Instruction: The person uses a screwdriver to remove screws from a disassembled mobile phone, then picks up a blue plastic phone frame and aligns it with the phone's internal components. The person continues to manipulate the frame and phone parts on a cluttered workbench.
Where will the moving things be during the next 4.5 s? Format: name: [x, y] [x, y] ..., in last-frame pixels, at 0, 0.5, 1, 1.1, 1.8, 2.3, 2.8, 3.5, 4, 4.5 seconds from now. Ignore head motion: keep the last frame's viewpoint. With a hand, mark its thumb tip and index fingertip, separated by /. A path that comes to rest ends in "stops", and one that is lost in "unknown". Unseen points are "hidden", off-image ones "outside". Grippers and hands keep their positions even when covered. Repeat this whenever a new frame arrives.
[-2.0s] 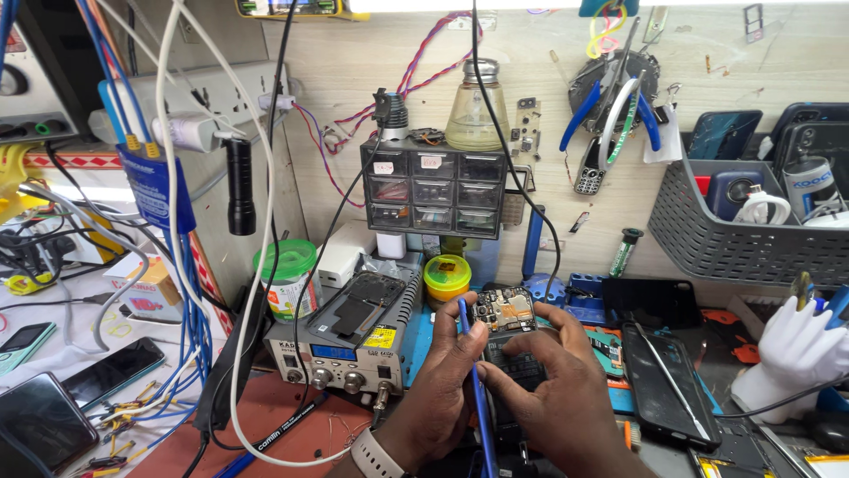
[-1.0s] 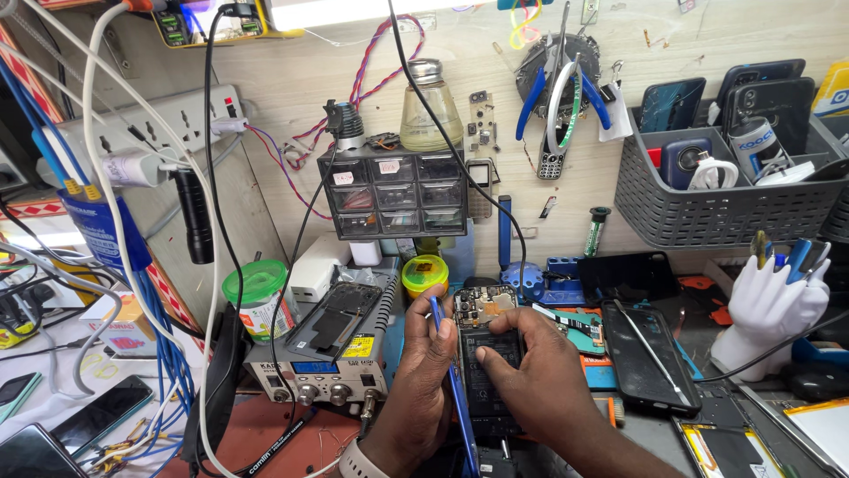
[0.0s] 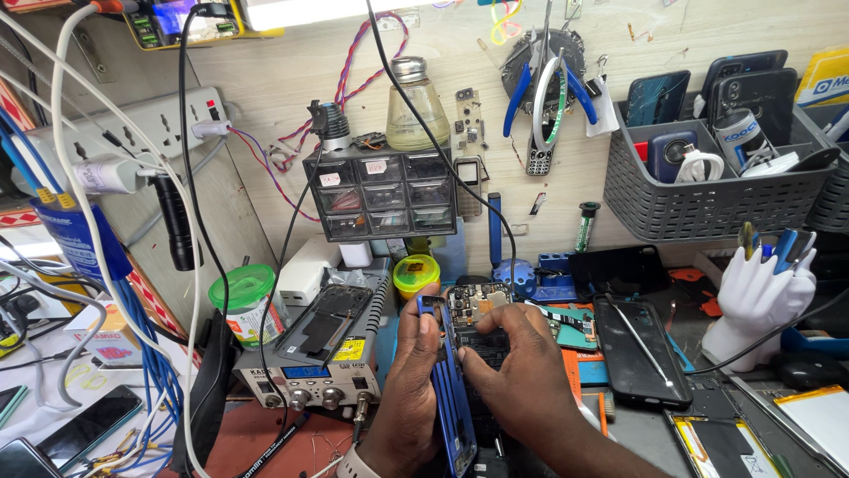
left hand: [417, 319]/[440, 286] [413, 313]/[435, 291] [417, 317]/[435, 291] [417, 317]/[435, 290] [414, 317]/[433, 289] [412, 318]/[433, 293] [417, 318]/[432, 291] [437, 329]/[444, 295] stops
right hand: [464, 356]/[487, 325] [464, 357]/[473, 337] [464, 357]/[460, 338] [464, 359]/[452, 344] [461, 362]/[461, 336] [458, 361]/[453, 338] [451, 358]/[486, 291] [456, 335]/[503, 278] [449, 338]/[468, 319] [452, 342]/[460, 327]

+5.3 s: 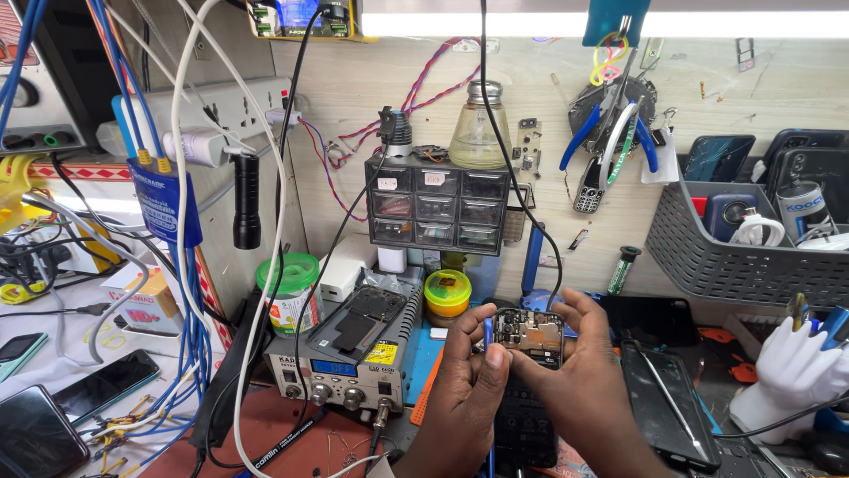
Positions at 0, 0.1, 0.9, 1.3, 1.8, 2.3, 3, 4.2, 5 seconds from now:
blue plastic phone frame: [491, 401] [492, 401] [505, 404] [506, 404] [516, 403] [526, 408] [513, 409] [503, 421] [506, 417]
disassembled phone with exposed circuit board: [527, 392] [529, 391] [543, 394] [545, 393] [554, 401] [561, 408] [552, 410] [547, 423] [547, 424]
left hand: [495, 349]/[494, 312] [498, 352]/[497, 314] [515, 363]/[513, 322] [514, 368]/[515, 325] [529, 378]/[526, 330] [545, 392]/[538, 339] [525, 365]/[528, 331] [513, 355]/[526, 333] [522, 367]/[524, 332]
right hand: [510, 350]/[558, 303] [512, 344]/[566, 290] [527, 350]/[540, 315] [529, 351]/[542, 312] [524, 359]/[548, 343] [535, 363]/[542, 350] [536, 374]/[532, 326] [531, 387]/[531, 336] [533, 382]/[537, 351]

